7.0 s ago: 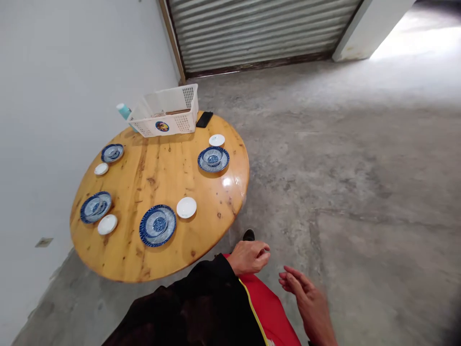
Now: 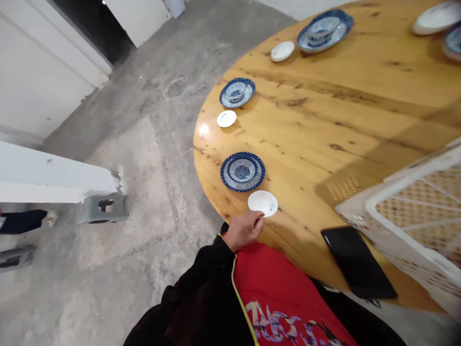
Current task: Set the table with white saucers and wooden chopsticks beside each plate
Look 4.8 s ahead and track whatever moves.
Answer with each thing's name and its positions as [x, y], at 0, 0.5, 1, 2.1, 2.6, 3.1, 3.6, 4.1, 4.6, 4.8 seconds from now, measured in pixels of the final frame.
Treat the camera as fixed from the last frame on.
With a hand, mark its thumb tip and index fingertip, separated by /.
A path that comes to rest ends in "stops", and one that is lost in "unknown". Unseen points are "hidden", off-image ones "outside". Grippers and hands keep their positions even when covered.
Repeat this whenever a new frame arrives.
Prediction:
bundle of wooden chopsticks: hidden hidden hidden [375, 202] [344, 201] [269, 181] [263, 181] [274, 188] [271, 182] [272, 182]
left hand: [261, 221]/[265, 217] [262, 216]/[266, 213] [259, 215]/[263, 212] [250, 179]/[268, 185] [253, 181]/[271, 192] [240, 214]/[236, 217] [245, 208]/[235, 210] [260, 216]/[249, 216] [269, 204]/[251, 208] [267, 203]/[251, 207]

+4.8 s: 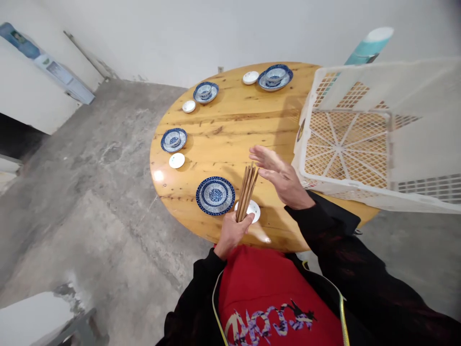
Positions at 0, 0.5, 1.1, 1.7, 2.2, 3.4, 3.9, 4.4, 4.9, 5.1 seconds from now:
bundle of wooden chopsticks: [246, 194] [246, 196] [211, 191] [212, 186] [248, 195] [214, 136] [218, 128] stops
left hand: [254, 213]/[246, 225] [253, 216]/[247, 225] [221, 178]/[226, 194] [229, 182]/[231, 196] [258, 219]/[252, 222] [211, 151]/[210, 150] [216, 142]/[214, 140] [217, 143]/[214, 141] [223, 144]/[219, 141] [221, 142]/[217, 140]
right hand: [256, 172]/[252, 151] [261, 179]/[246, 163] [260, 184]/[257, 174] [244, 191]/[239, 190] [239, 196]/[235, 206] [240, 217]/[244, 218] unknown

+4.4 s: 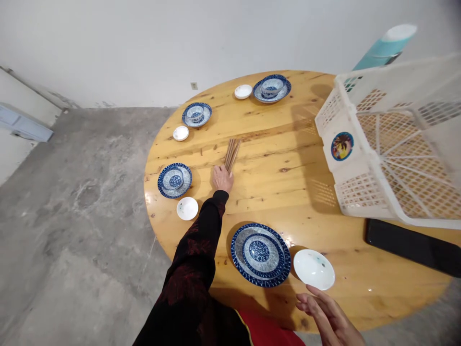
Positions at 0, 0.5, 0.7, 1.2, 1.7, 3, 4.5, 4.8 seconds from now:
bundle of wooden chopsticks: [230, 157] [235, 156] [235, 158] [240, 158] stops
pair of wooden chopsticks: hidden hidden hidden hidden hidden [227, 158] [340, 254] [334, 266]
left hand: [230, 172]/[225, 170] [237, 173]/[231, 170] [236, 171]/[229, 169] [227, 171]/[226, 168] [229, 169]/[225, 169] [229, 167]/[224, 165] [313, 270]/[309, 280] [317, 277]/[313, 287]
right hand: [310, 298]/[305, 291] [302, 290]/[298, 285] [302, 289]/[298, 283] [301, 285]/[297, 282] [298, 282]/[294, 281] [298, 281]/[293, 280] [349, 262]/[333, 267] [344, 269]/[329, 275]

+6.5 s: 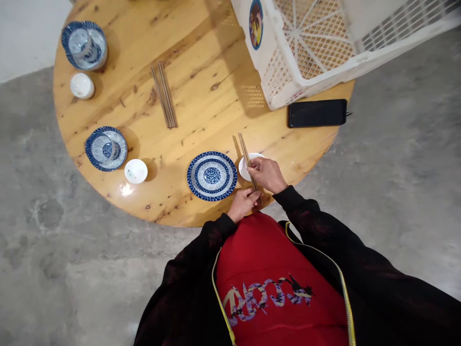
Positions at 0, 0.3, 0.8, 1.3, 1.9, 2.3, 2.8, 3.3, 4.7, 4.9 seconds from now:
left hand: [261, 192]/[262, 198] [264, 190]/[261, 198] [264, 189]/[263, 197] [261, 189]/[260, 197] [262, 189]/[259, 198] [251, 197]/[250, 205] [239, 207]/[241, 209] [228, 211]/[230, 216] [105, 208]/[116, 205] [111, 197]/[121, 196]
right hand: [249, 169]/[247, 169] [250, 170]/[248, 168] [251, 169]/[250, 168] [251, 164]/[249, 167] [260, 161]/[257, 163] [284, 164]/[278, 165] [288, 168]/[282, 168] [263, 185]/[257, 183] [159, 139]/[162, 138] [161, 124]/[166, 121]

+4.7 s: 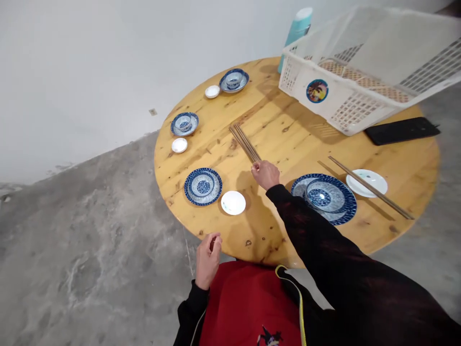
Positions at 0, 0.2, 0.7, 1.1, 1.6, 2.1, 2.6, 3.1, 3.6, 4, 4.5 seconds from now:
pair of wooden chopsticks: hidden hidden hidden [239, 139] [238, 147] [244, 157] [253, 164] [264, 177] [244, 181] [236, 203] [233, 202]
left hand: [219, 238]/[222, 236] [223, 225]/[227, 226] [224, 218]/[228, 220] [213, 209]/[218, 212] [207, 206]/[212, 209] [213, 184]/[217, 183] [251, 164]/[253, 171] [264, 177]/[269, 181] [249, 169]/[248, 177] [222, 217]/[221, 224] [224, 228]/[222, 235]
right hand: [255, 167]/[253, 167] [249, 157]/[250, 155] [246, 152]/[247, 150] [245, 153]/[248, 151] [245, 160]/[248, 158] [246, 174]/[247, 175] [251, 182]/[252, 186] [259, 191]/[260, 195] [236, 206]/[239, 214] [223, 218]/[227, 229] [222, 216]/[227, 226]

